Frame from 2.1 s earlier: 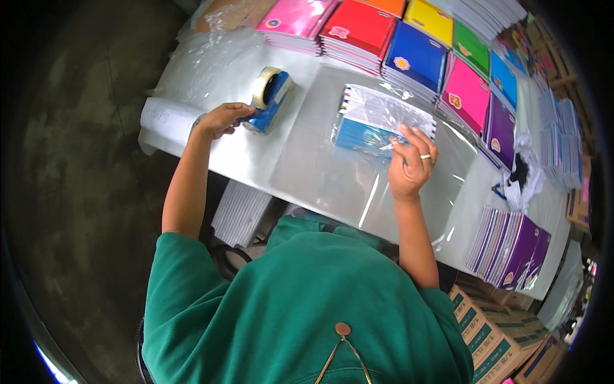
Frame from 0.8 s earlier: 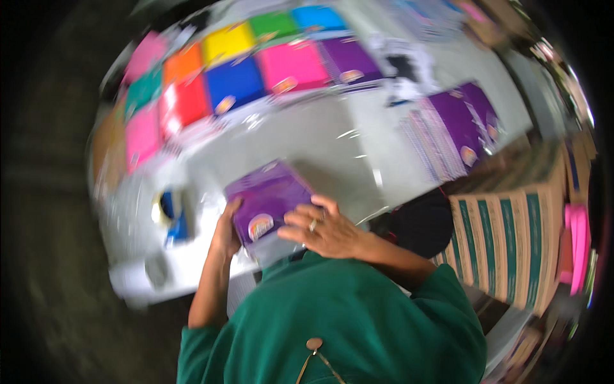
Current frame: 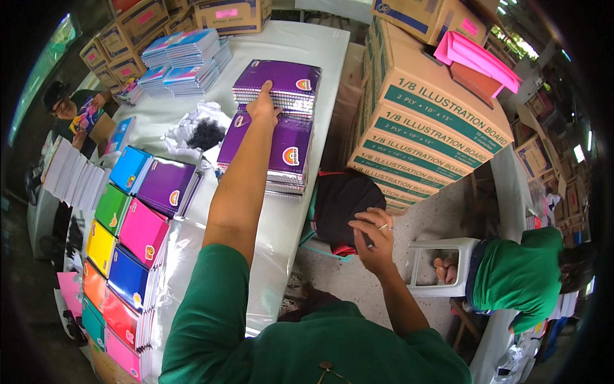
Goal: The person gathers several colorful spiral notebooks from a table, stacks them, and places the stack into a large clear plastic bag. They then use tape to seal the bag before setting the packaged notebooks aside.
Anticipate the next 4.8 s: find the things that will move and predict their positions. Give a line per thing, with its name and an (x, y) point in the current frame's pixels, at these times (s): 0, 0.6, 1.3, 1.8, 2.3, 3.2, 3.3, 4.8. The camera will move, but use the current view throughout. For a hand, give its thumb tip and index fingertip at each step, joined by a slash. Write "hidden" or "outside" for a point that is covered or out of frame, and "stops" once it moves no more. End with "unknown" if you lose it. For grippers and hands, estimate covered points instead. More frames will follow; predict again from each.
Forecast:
purple spiral notebook: (166, 184) (166, 184) (163, 185) (161, 167) (203, 288) stops
hot pink spiral notebook: (143, 230) (143, 230) (143, 230) (114, 231) (201, 324) (148, 354) (148, 354) hidden
dark blue spiral notebook: (128, 276) (128, 276) (128, 276) (128, 276) (128, 276) (134, 308) (149, 317) hidden
red spiral notebook: (121, 317) (121, 317) (121, 317) (121, 317) (121, 317) outside (130, 381) (152, 323)
left hand: (268, 79)/(263, 90) (213, 288)/(192, 283) (194, 309)/(167, 307) (123, 255)/(121, 253) (234, 341)/(219, 333) outside outside (159, 326)/(152, 310)
right hand: (355, 227)/(351, 221) (262, 283)/(249, 271) (193, 211)/(176, 205) (176, 169)/(172, 166) (217, 287)/(201, 273) (134, 277)/(124, 283) (155, 285)/(144, 298) (204, 371)/(198, 381)

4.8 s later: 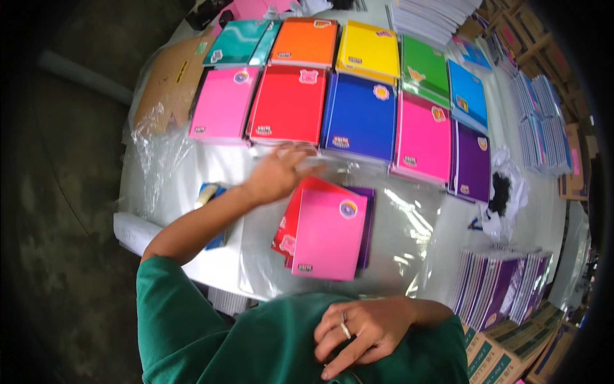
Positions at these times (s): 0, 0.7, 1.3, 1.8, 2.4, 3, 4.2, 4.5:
purple spiral notebook: (365, 223) (365, 223) (365, 223) (365, 223) (365, 223) (365, 223) (371, 194) (352, 257)
light pink spiral notebook: (329, 233) (329, 233) (329, 233) (329, 233) (329, 233) hidden (331, 291) hidden
teal spiral notebook: (236, 42) (249, 3) (308, 227) (308, 198) (308, 198) (308, 198) (289, 199) hidden
yellow spiral notebook: (368, 50) (370, 51) (387, 64) (335, 229) (335, 229) (335, 229) (358, 280) hidden
orange spiral notebook: (305, 42) (305, 42) (305, 42) (300, 39) (246, 81) (283, 233) (318, 285) hidden
green spiral notebook: (425, 69) (425, 69) (425, 69) (425, 69) (429, 64) (322, 233) (324, 191) hidden
light blue spiral notebook: (468, 94) (468, 94) (468, 94) (468, 94) (468, 94) (468, 94) (329, 239) (329, 314)
left hand: (300, 172)/(325, 164) (226, 6)/(222, 10) (292, 243)/(274, 255) (329, 45)/(306, 37) (285, 111)/(286, 93) (341, 257)/(341, 226) (324, 244)/(286, 207) (307, 319)/(283, 241)
right hand: (347, 363)/(335, 370) (376, 61)/(401, 58) (416, 55)/(416, 42) (390, 170)/(396, 166) (436, 59)/(432, 58) (416, 122)/(403, 104) (341, 244)/(348, 224) (353, 312)/(389, 265)

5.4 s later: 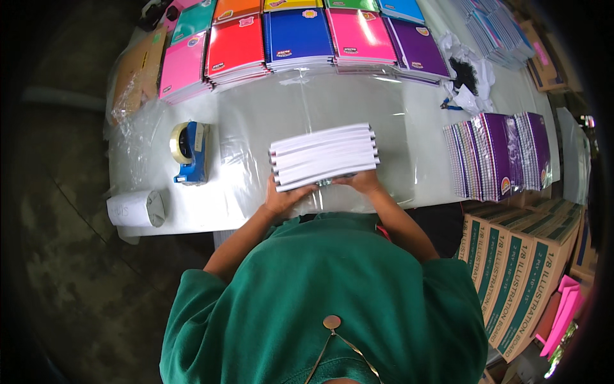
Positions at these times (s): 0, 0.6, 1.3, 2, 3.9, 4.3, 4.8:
light blue spiral notebook: (325, 180) (309, 133) (309, 133) (309, 133) (309, 133) (309, 133) (306, 141)
left hand: (313, 191)/(306, 172) (276, 131)/(255, 132) (247, 150)/(238, 142) (240, 134)/(227, 129) (239, 142)/(241, 144) (265, 137)/(268, 145) (285, 130)/(283, 95)
right hand: (331, 183)/(345, 143) (344, 121)/(358, 121) (388, 146)/(393, 139) (401, 144)/(412, 139) (390, 114)/(384, 111) (349, 123)/(348, 126) (302, 145)/(309, 145)

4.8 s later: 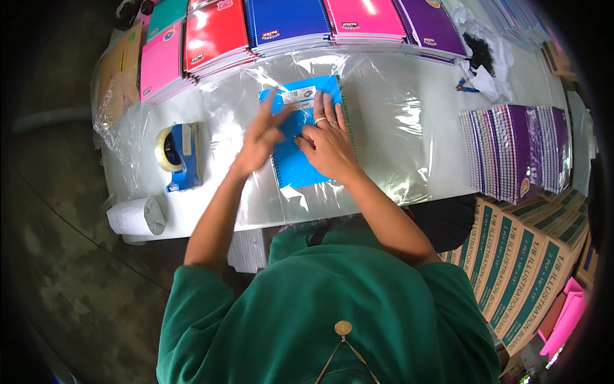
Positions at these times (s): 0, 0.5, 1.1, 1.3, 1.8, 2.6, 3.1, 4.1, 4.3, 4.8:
light blue spiral notebook: (304, 132) (305, 131) (305, 130) (306, 134) (307, 131) (309, 132) (307, 133) (295, 177) (295, 177) (297, 169)
clear plastic wrapping sheet: (305, 136) (307, 128) (304, 132) (305, 137) (307, 138) (309, 137) (308, 141) (288, 153) (289, 149) (290, 133)
left hand: (278, 126)/(272, 85) (330, 31)/(316, 23) (295, 128)/(277, 100) (301, 131)/(285, 99) (329, 190)/(331, 170) (169, 203)/(180, 188) (294, 125)/(274, 135) (233, 144)/(223, 109) (162, 151)/(144, 111) (253, 161)/(215, 125)
right hand: (299, 139)/(308, 138) (298, 142)/(304, 138) (303, 136)/(305, 139) (294, 142)/(302, 144) (303, 147)/(305, 149) (310, 143)/(293, 109) (308, 149)/(286, 94) (359, 93)/(335, 60) (422, 104)/(412, 34) (303, 111)/(362, 55)

